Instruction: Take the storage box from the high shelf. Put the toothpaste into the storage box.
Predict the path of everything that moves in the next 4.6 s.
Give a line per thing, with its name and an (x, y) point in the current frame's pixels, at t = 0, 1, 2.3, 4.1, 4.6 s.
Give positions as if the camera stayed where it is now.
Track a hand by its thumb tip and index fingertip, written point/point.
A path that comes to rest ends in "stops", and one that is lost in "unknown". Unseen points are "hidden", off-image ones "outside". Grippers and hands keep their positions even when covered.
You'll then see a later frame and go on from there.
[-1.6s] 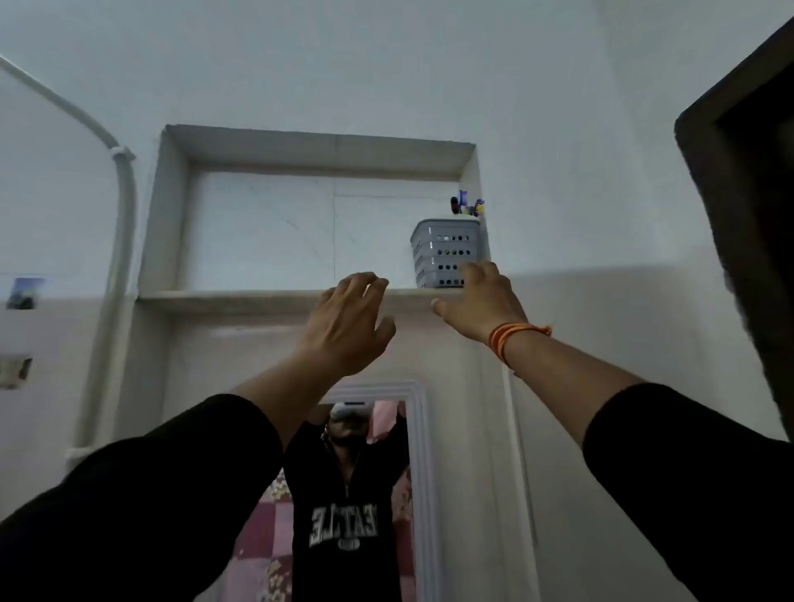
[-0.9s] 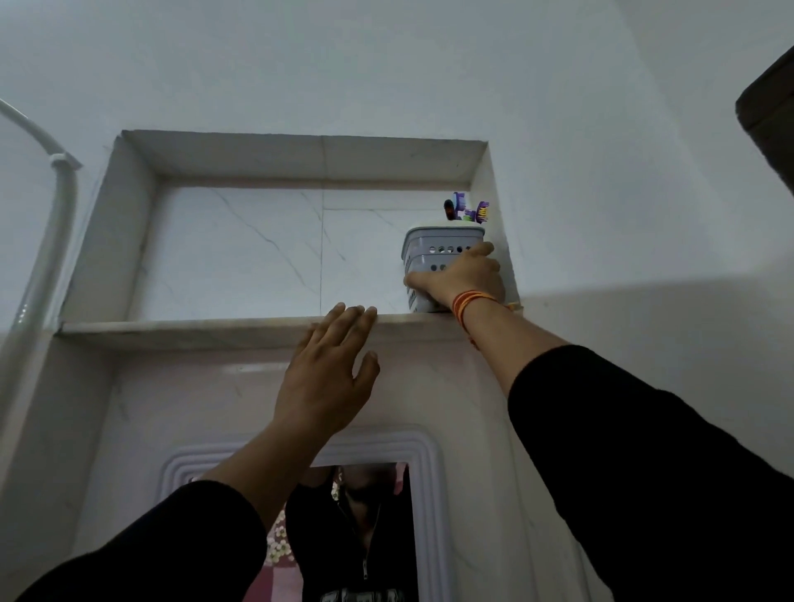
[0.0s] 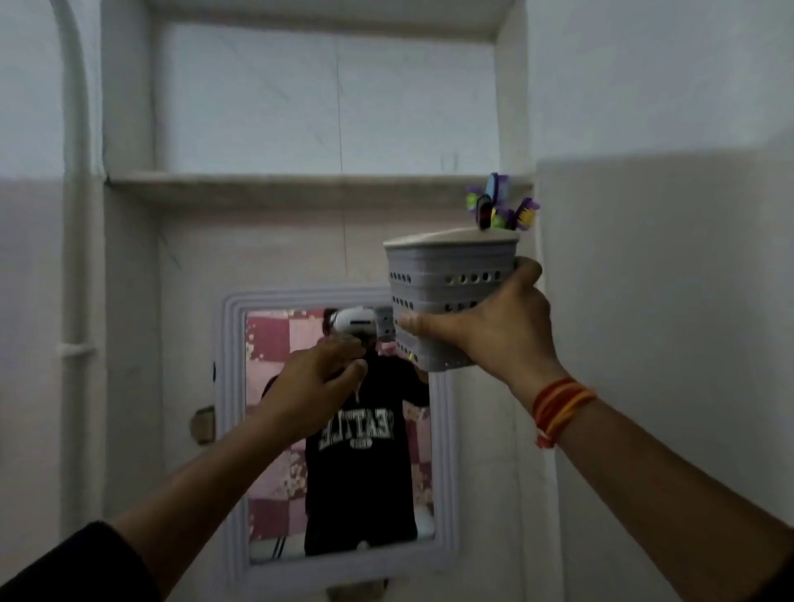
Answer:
gray perforated storage box with toothbrushes: (449, 298) outside outside outside outside
left hand: (362, 361)/(369, 346) outside outside outside outside
right hand: (403, 316)/(492, 264) outside outside outside outside

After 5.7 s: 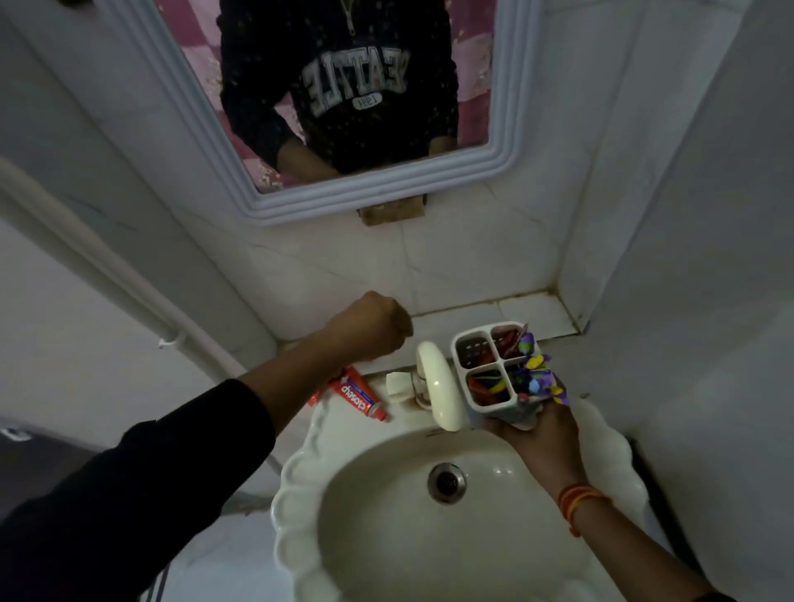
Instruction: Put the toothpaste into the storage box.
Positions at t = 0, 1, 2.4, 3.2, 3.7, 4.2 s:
red and blue Closeup toothpaste tube: (357, 395) (372, 313) (488, 382) stops
crumpled red toothpaste tube: (327, 344) (327, 344) (327, 344) (337, 342) (344, 341) (477, 346)
left hand: (397, 337)/(410, 329) (382, 327)/(377, 298) (491, 361)/(486, 342) (379, 341)/(366, 338) (372, 355)/(365, 347) (470, 342)/(475, 325)

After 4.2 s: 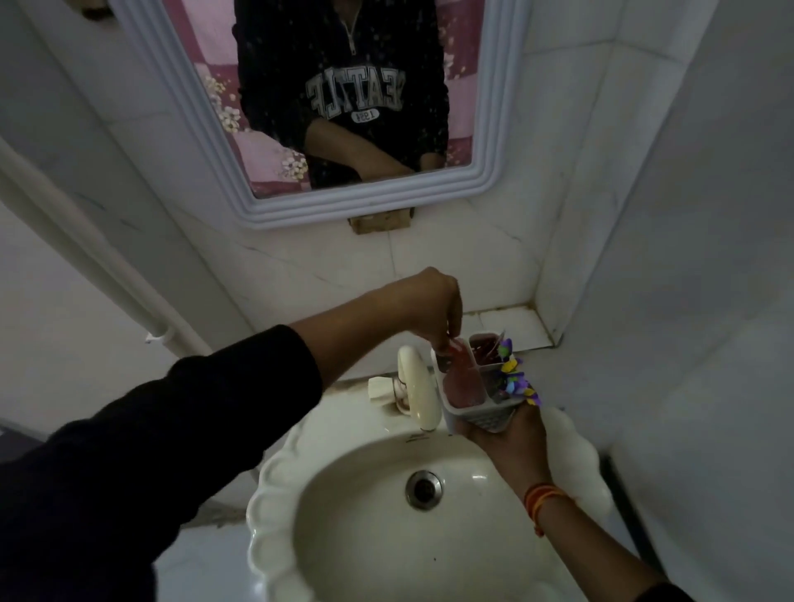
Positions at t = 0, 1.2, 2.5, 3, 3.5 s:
gray perforated storage box with toothbrushes: (478, 382) (475, 381) (478, 381) (488, 366) (520, 307)
dark red toothpaste tube with white cap: (486, 348) (486, 349) (483, 349) (499, 331) (527, 277)
red and blue Closeup toothpaste tube: (463, 387) (463, 390) (459, 387) (470, 361) (501, 303)
thin red toothpaste tube with red cap: hidden (392, 316) (460, 353) (475, 335) (509, 273)
left hand: (448, 347)/(454, 332) (412, 324)/(407, 313) (440, 344)/(442, 342) (461, 320)/(459, 325) (493, 275)/(500, 284)
right hand: (447, 424)/(484, 380) (449, 428)/(478, 393) (451, 426)/(487, 377) (473, 409)/(494, 380) (509, 339)/(533, 313)

